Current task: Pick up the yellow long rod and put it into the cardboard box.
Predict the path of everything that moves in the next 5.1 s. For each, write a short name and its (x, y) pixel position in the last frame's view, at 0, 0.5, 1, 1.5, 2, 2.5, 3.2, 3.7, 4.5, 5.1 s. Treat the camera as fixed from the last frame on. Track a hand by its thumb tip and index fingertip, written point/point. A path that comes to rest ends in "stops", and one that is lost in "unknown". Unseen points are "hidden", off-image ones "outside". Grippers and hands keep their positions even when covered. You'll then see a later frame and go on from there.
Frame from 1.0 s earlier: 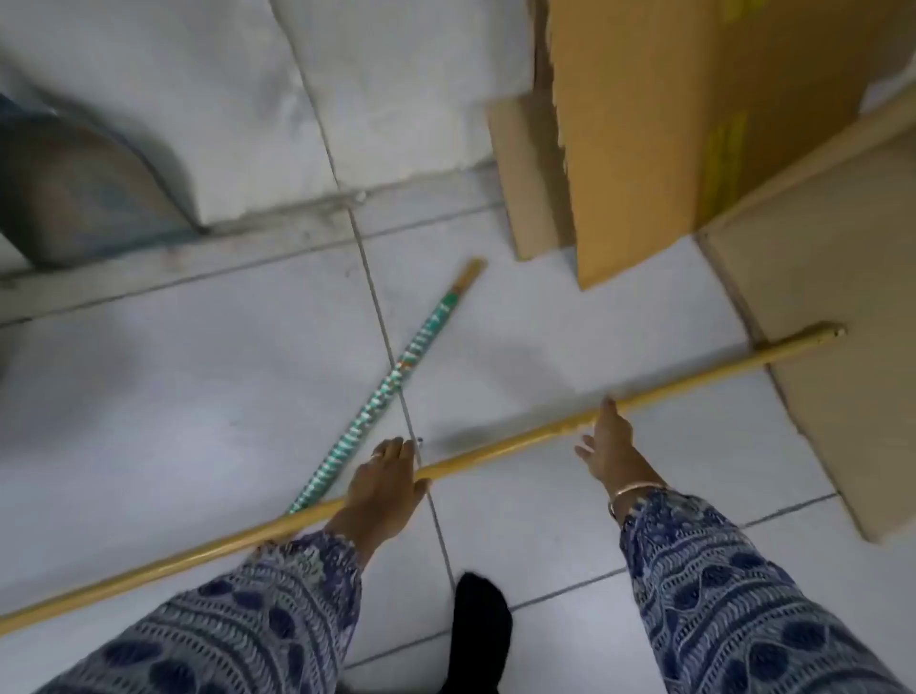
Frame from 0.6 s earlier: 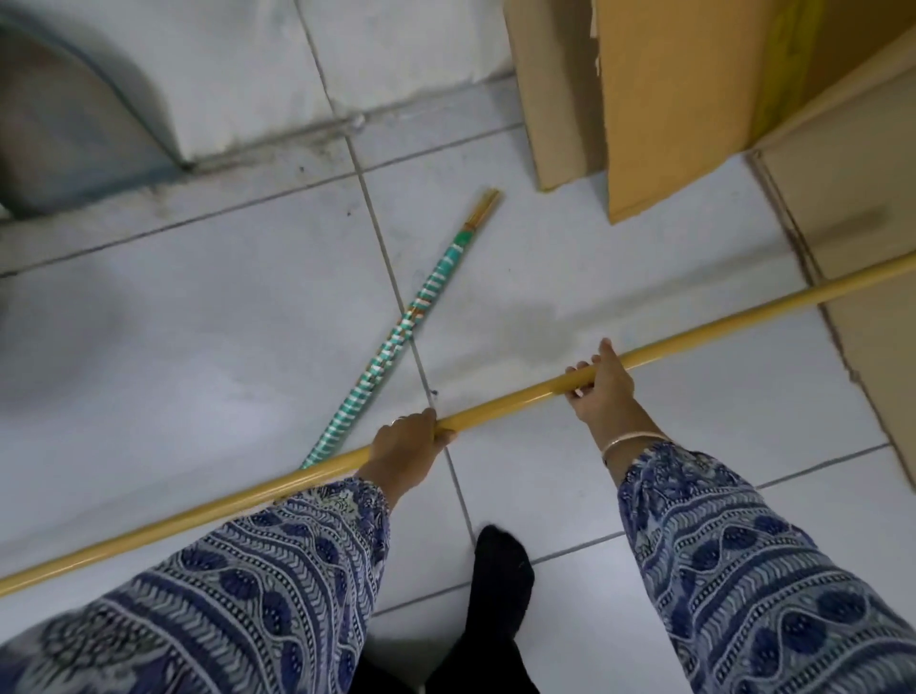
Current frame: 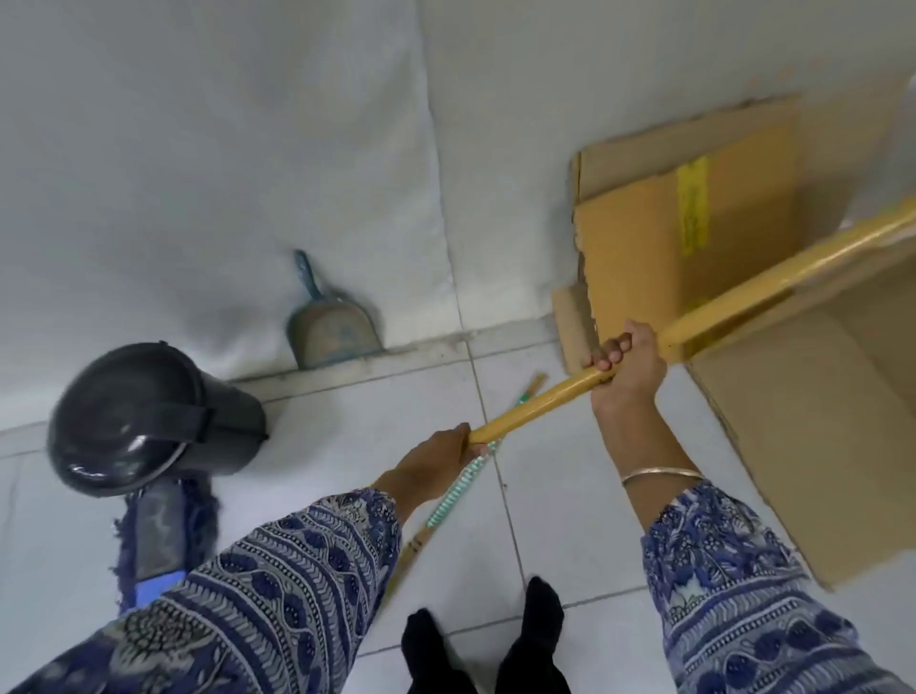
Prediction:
yellow-handled blue mop: (487, 432) (476, 4) hidden hidden hidden hidden outside outside outside (680, 394)
left hand: (487, 441)/(467, 453) (521, 163)/(453, 262) unknown

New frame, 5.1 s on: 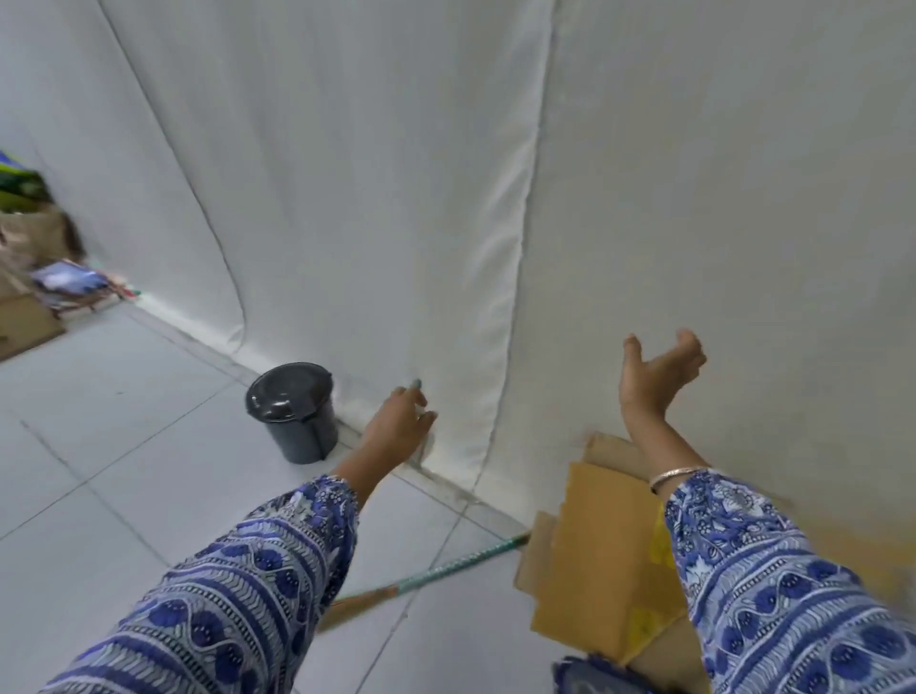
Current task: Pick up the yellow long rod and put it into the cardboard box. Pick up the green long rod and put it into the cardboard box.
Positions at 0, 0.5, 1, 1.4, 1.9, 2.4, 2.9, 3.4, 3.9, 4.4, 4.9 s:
green striped-handle straw broom: (418, 580) (418, 580) (418, 580) (413, 582) (380, 538) (420, 384) (677, 474) outside outside outside outside
left hand: (431, 412)/(422, 404) (316, 450)/(311, 450) (374, 538)/(370, 533) (389, 595)/(392, 580) (352, 544)/(357, 543) (400, 408)/(400, 399) (636, 520)/(628, 492) outside outside outside outside
right hand: (631, 340)/(677, 337) (449, 427)/(472, 428) (446, 529)/(462, 540) (449, 563)/(463, 573) (426, 515)/(428, 523) (478, 351)/(481, 354) (809, 411)/(810, 411) outside outside outside outside

